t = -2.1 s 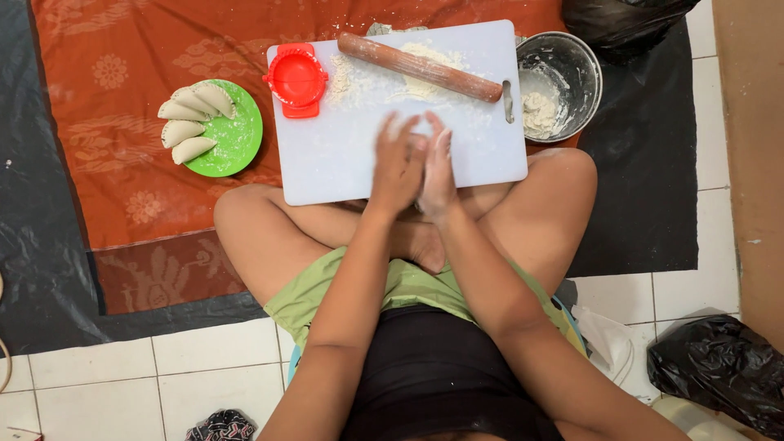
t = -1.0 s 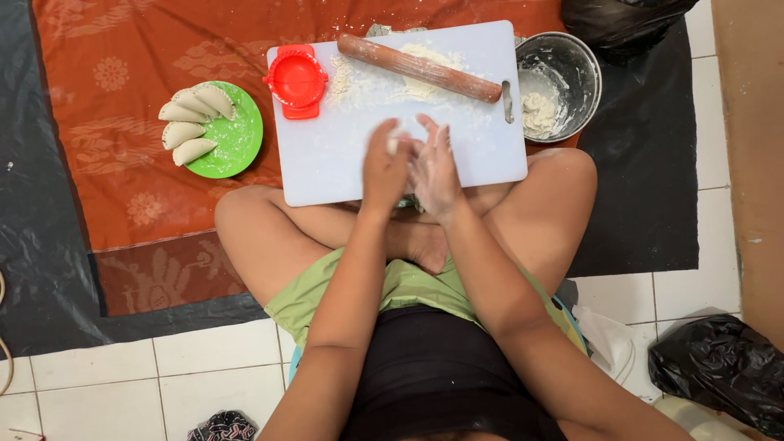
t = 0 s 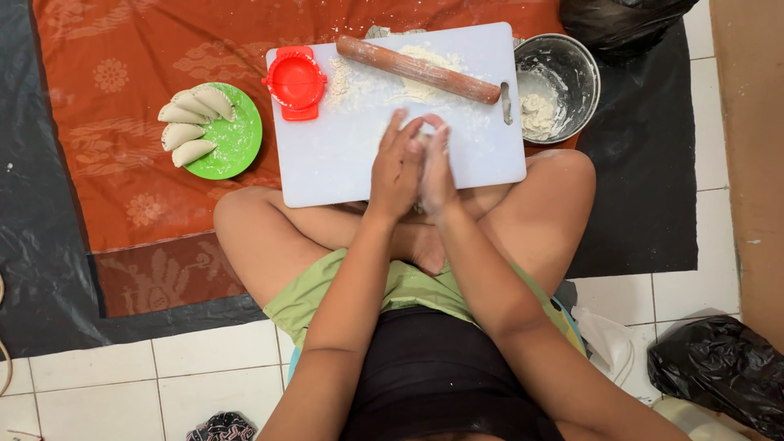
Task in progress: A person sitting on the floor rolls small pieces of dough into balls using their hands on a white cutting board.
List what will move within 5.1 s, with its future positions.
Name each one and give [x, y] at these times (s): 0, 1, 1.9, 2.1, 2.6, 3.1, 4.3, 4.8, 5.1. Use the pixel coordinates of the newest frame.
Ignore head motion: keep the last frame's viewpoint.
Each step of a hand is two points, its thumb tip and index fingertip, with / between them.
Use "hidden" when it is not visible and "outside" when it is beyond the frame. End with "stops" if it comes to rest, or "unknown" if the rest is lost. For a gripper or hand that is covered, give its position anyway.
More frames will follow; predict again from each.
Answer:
small white dough piece: [423, 140] [443, 146] [429, 152] [445, 147] [363, 145] [423, 152] [440, 152] [385, 142] [367, 149]
left hand: [416, 142]/[420, 120] [405, 137]/[404, 121] [385, 134]/[396, 135] [399, 135]/[405, 124] [372, 121]/[369, 130] [397, 130]/[395, 131] [415, 137]/[411, 137] [393, 136]/[389, 125] [381, 124]/[384, 154]
right hand: [449, 131]/[427, 115] [429, 137]/[424, 154] [442, 138]/[407, 129] [441, 133]/[408, 126] [444, 137]/[402, 119] [443, 140]/[420, 140] [451, 132]/[429, 162] [456, 130]/[420, 116] [437, 163]/[405, 146]

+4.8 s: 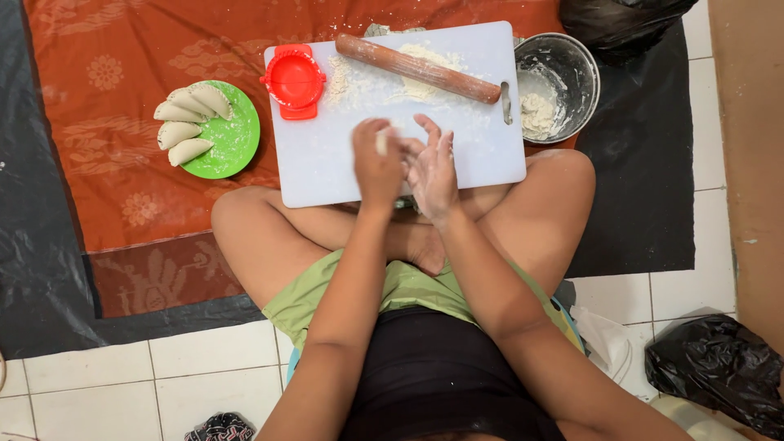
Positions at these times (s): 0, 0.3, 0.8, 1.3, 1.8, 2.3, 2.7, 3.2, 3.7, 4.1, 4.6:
small white dough piece: [383, 142] [365, 149] [448, 154] [368, 153] [437, 158] [364, 141] [369, 149] [443, 153] [369, 156] [449, 150] [363, 150]
left hand: [391, 136]/[388, 124] [380, 124]/[383, 153] [420, 132]/[414, 132] [352, 128]/[375, 148] [407, 131]/[412, 128] [368, 124]/[372, 120] [381, 128]/[383, 146] [418, 139]/[418, 132] [365, 129]/[376, 157] [399, 134]/[414, 133] [367, 135]/[375, 135]
right hand: [455, 130]/[418, 116] [436, 162]/[403, 146] [466, 125]/[449, 145] [444, 152]/[410, 132] [429, 144]/[424, 164] [440, 158]/[408, 116] [412, 184]/[391, 146] [444, 131]/[437, 158] [423, 168]/[414, 136] [452, 128]/[444, 134] [443, 147]/[411, 117]

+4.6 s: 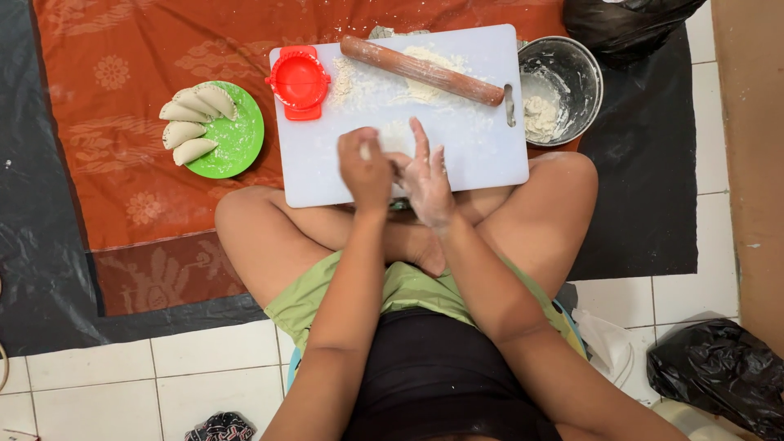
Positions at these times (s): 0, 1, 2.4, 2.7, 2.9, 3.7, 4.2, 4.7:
small white dough piece: [365, 149] hidden [371, 154] [412, 168] [451, 161] [388, 153] [449, 155] [382, 162]
left hand: [369, 135]/[378, 135] [416, 138]/[412, 124] [360, 127]/[377, 153] [394, 125]/[398, 124] [409, 134]/[412, 129] [371, 123]/[386, 139] [420, 133]/[422, 127] [371, 132]/[390, 159]
right hand: [445, 147]/[414, 117] [449, 136]/[434, 137] [437, 155]/[405, 141] [432, 166]/[406, 151] [467, 135]/[443, 163] [421, 188]/[401, 146] [457, 126]/[456, 139] [441, 163]/[412, 149]

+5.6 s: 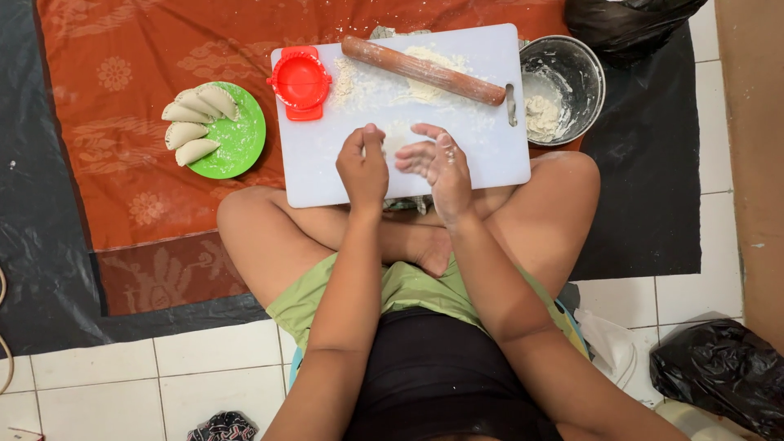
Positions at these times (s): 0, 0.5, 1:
small white dough piece: [371, 152] [414, 160] [420, 149]
left hand: [371, 130]/[386, 141] [394, 126]/[410, 121] [416, 135]/[417, 123]

